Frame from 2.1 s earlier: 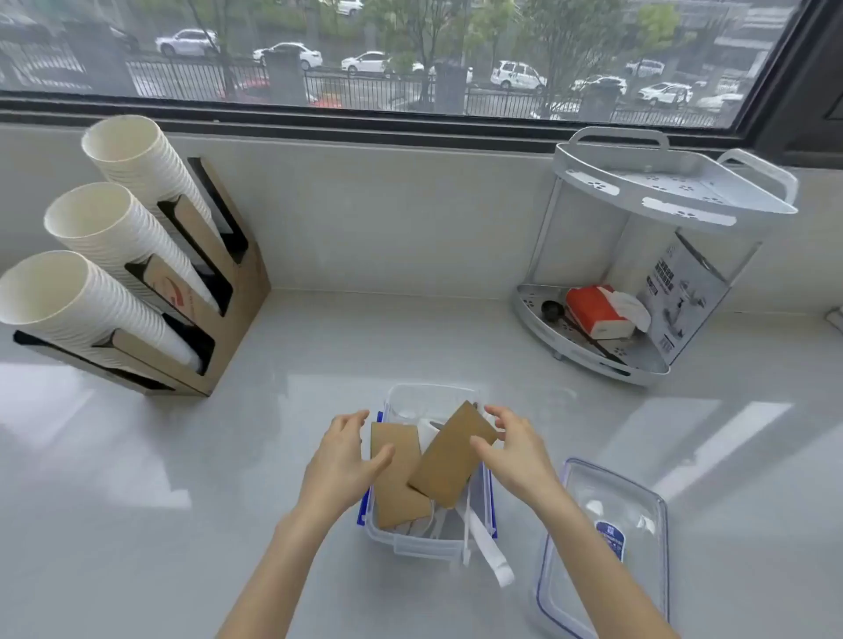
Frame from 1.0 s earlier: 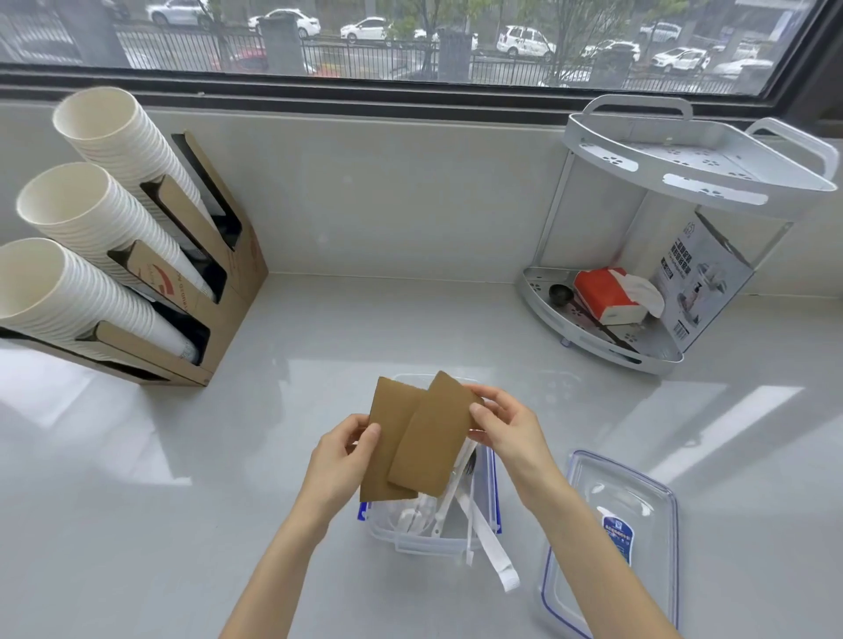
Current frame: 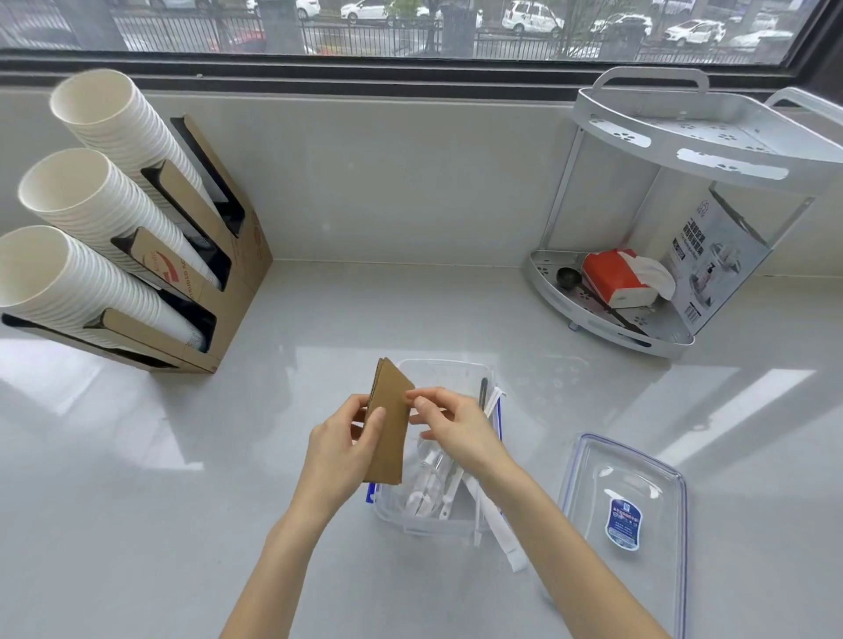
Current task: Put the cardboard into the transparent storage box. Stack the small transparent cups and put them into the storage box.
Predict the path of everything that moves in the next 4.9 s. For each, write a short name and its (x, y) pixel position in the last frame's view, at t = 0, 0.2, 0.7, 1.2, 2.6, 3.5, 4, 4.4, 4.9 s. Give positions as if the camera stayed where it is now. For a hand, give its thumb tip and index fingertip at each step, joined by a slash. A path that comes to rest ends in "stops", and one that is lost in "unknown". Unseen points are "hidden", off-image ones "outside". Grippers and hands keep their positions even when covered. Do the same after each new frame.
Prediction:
brown cardboard sleeve: (381, 422) (376, 431) (385, 447) (390, 451) (391, 486) stops
brown cardboard sleeve: (389, 422) (381, 431) (388, 447) (392, 451) (395, 486) stops
small transparent cup: (421, 494) (421, 494) (421, 494) (421, 494) (403, 474) (409, 463) (420, 467) (430, 455) (436, 450)
small transparent cup: hidden hidden hidden hidden (435, 457) (470, 420) (434, 435) (431, 445) (436, 446)
left hand: (378, 402)/(385, 401) (372, 410)/(383, 415) (379, 422)/(393, 428) (392, 444)/(390, 414) (382, 450)/(383, 458) (388, 442)/(387, 452) (399, 445)/(413, 443) (411, 430)/(430, 431) (397, 416)/(413, 410)
right hand: (415, 399)/(400, 393) (403, 413)/(386, 406) (398, 433)/(387, 423) (399, 434)/(392, 408) (427, 468)/(435, 441) (493, 397)/(481, 397) (448, 417)/(441, 422) (445, 413)/(433, 414) (456, 423)/(443, 420)

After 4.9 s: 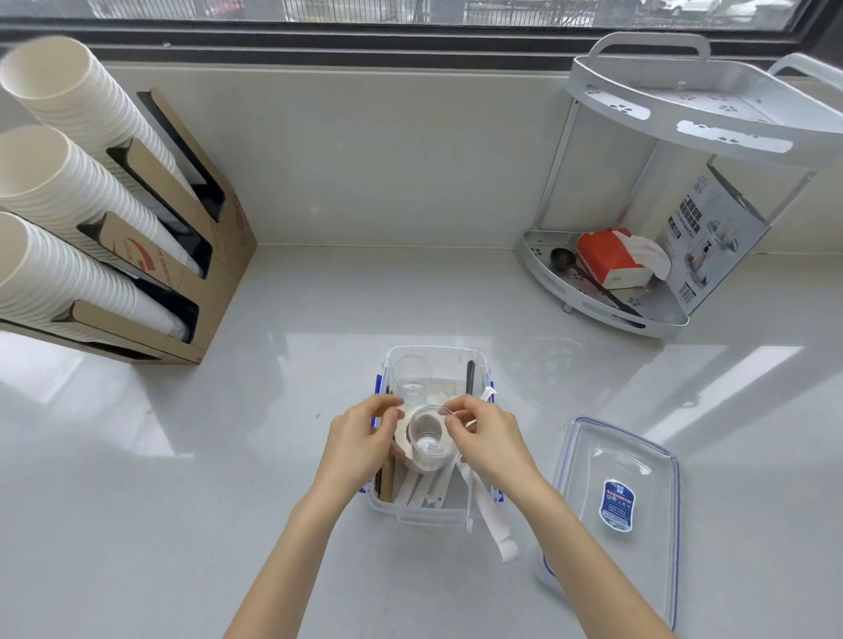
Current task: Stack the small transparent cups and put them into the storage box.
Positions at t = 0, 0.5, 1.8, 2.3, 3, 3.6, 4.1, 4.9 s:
small transparent cup: (429, 439) (452, 421) (443, 430) (441, 431) (423, 415) (387, 414) (369, 415) (364, 411)
small transparent cup: (429, 435) (452, 417) (443, 426) (441, 427) (423, 410) (386, 409) (367, 410) (363, 406)
small transparent cup: (412, 374) (413, 371) (432, 404) (437, 418) (423, 403) (384, 403) (366, 403) (361, 400)
white tape roll: (423, 436) (423, 436) (423, 436) (423, 436) (423, 436) (422, 434) (422, 403) (414, 385)
left hand: (389, 405)/(405, 399) (410, 384)/(409, 372) (424, 427)/(425, 426) (431, 433)/(437, 421) (430, 419)/(409, 373) (388, 401)/(368, 370) (369, 399)/(349, 373) (364, 393)/(347, 370)
right hand: (450, 411)/(436, 408) (471, 398)/(461, 396) (463, 394)/(449, 411) (452, 397)/(444, 406) (455, 381)/(434, 396) (424, 454)/(413, 428) (429, 418)/(422, 404) (422, 404)/(417, 400)

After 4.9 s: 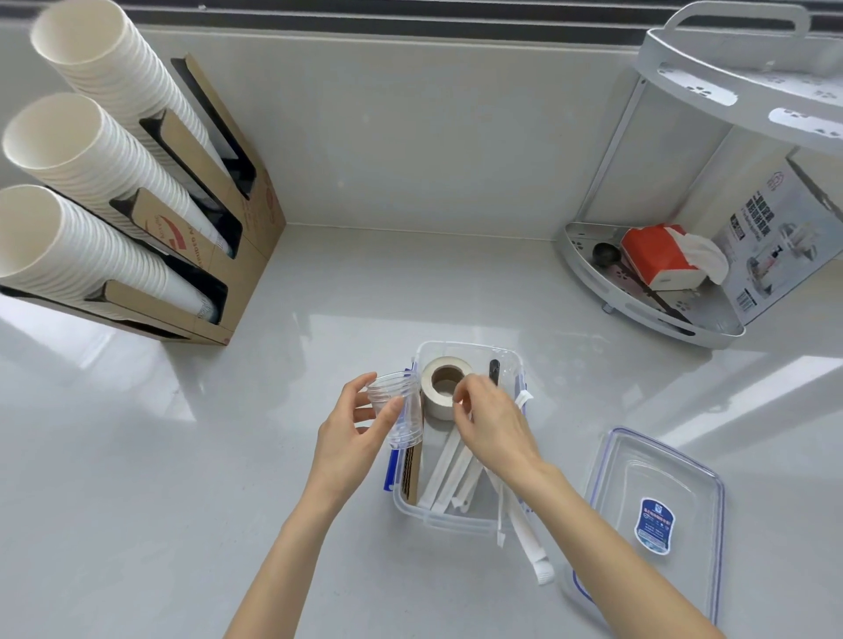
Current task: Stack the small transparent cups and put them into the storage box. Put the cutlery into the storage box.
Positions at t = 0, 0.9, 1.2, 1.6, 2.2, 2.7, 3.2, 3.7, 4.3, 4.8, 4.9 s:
small transparent cup: (396, 412) (430, 428) (440, 437) (441, 463) (441, 479) (451, 481) hidden hidden hidden hidden hidden
small transparent cup: (395, 407) (430, 422) (440, 431) (441, 457) (441, 473) (451, 475) hidden hidden hidden hidden hidden
small transparent cup: (394, 401) (430, 415) (441, 425) (441, 452) (442, 467) (451, 470) hidden hidden hidden hidden hidden
paper-wrapped straw: (523, 530) (523, 530) (523, 530) (523, 530) (523, 530) (524, 543) (566, 440) (563, 415) (550, 445) stops
bunch of wrapped straws: (452, 472) (452, 472) (452, 472) (452, 472) (452, 472) (452, 472) (452, 472) (452, 472) (525, 464) (543, 460) (541, 461)
black plastic fork: (494, 373) (494, 373) (494, 373) (494, 373) (494, 373) (494, 373) (494, 373) (524, 409) (526, 431) (547, 428) (541, 428)
left hand: (397, 394)/(378, 366) (439, 415)/(417, 378) (453, 425)/(426, 389) (453, 445)/(448, 416) (437, 440)/(444, 415) (445, 436)/(455, 410) (495, 428)/(510, 436) (508, 422)/(512, 429) (510, 413)/(494, 416) (519, 427)/(533, 436) (520, 427)/(531, 438)
right hand: (454, 406)/(448, 400) (458, 424)/(448, 392) (454, 432)/(453, 422) (449, 453)/(450, 447) (511, 450)/(478, 444) (513, 511)/(482, 509) (543, 413)/(528, 408) (540, 395)/(532, 408) (538, 411)/(529, 420) (537, 419)/(527, 425) (538, 418)/(527, 425)

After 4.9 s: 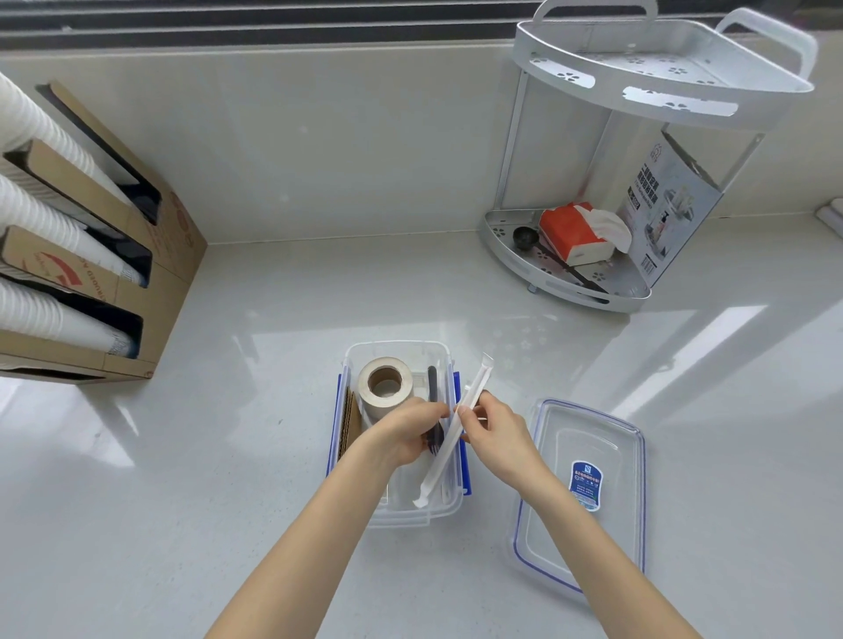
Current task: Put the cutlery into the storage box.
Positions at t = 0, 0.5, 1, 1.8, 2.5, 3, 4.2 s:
paper-wrapped straw: (454, 430) (439, 440) (425, 440) (426, 451) (420, 446) (411, 475) (396, 494)
bunch of wrapped straws: (429, 441) (427, 424) (410, 440) (412, 454) (409, 448) (400, 480) (376, 505)
black plastic fork: (433, 410) (406, 420) (383, 430) (372, 432) (370, 440) (336, 440) (333, 440)
white plastic spoon: hidden (422, 412) (410, 419) (408, 421) (405, 419) (375, 420) (376, 414)
left hand: (450, 413)/(460, 422) (425, 419)/(442, 419) (415, 417)/(428, 402) (403, 415)/(410, 399) (401, 418)/(409, 398) (368, 416)/(386, 402) (373, 412)/(388, 394)
right hand: (462, 401)/(456, 410) (444, 405)/(445, 409) (421, 409)/(424, 392) (426, 406)/(425, 397) (426, 402)/(432, 410) (429, 405)/(435, 379) (415, 379)/(408, 360)

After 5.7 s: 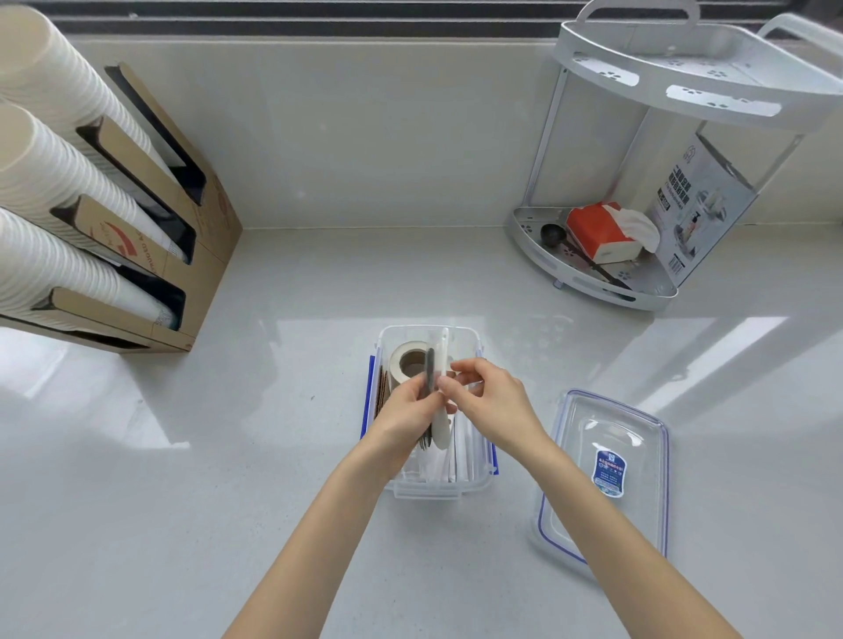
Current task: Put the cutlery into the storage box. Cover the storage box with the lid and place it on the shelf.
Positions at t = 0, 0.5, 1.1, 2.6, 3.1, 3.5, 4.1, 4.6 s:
black plastic fork: (428, 397) (438, 412) (454, 426) (461, 432) (461, 432) (461, 432) hidden hidden
clear lid with blue trim: (606, 480) (606, 480) (606, 480) (606, 480) (610, 489) (601, 434) (441, 392) (430, 396)
left hand: (449, 391)/(465, 376) (447, 411)/(467, 399) (451, 426)/(464, 410) (547, 440)/(547, 418) (565, 485)/(578, 489) (549, 446)/(535, 410) (384, 415)/(379, 384) (381, 415)/(371, 388)
right hand: (437, 373)/(444, 362) (428, 380)/(438, 374) (465, 394)/(462, 381) (640, 472)/(664, 453) (656, 505)/(664, 505) (656, 442)/(652, 449) (496, 392)/(497, 389) (476, 395)/(476, 391)

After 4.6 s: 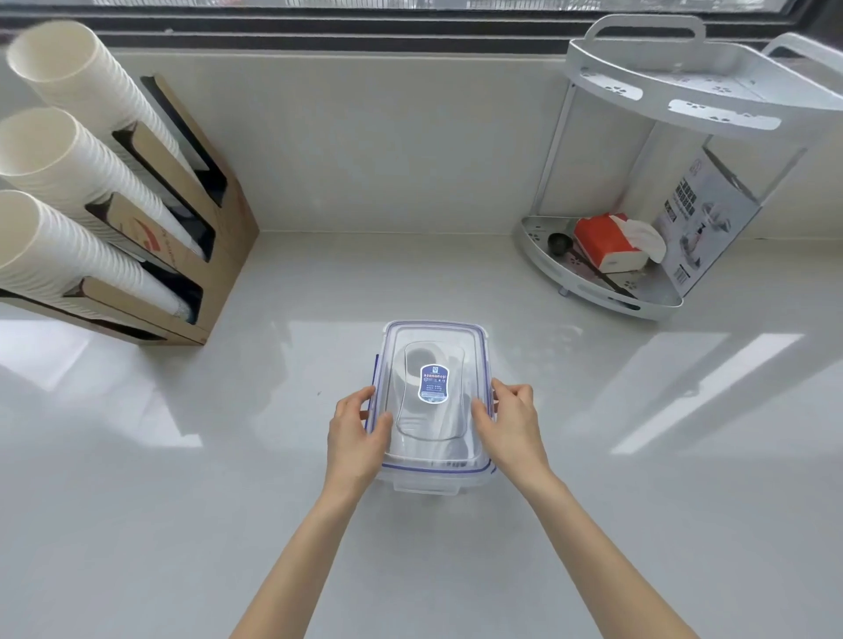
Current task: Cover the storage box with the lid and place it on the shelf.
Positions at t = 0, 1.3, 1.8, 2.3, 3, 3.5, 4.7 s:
clear lid with blue trim: (432, 394) (428, 398) (430, 399) (429, 398) (533, 273) (710, 38) (717, 13)
clear storage box with blue latches: (432, 414) (432, 414) (432, 414) (429, 413) (534, 294) (704, 79) (709, 46)
left hand: (384, 409)/(375, 383) (385, 415)/(349, 391) (382, 414)/(371, 391) (388, 416)/(371, 395) (491, 302)/(475, 280) (658, 88)/(630, 88) (711, 36)/(707, 37)
right hand: (477, 394)/(477, 390) (479, 401)/(481, 411) (479, 399)/(482, 412) (469, 419)/(492, 397) (617, 267)/(621, 244) (834, 9)/outside outside

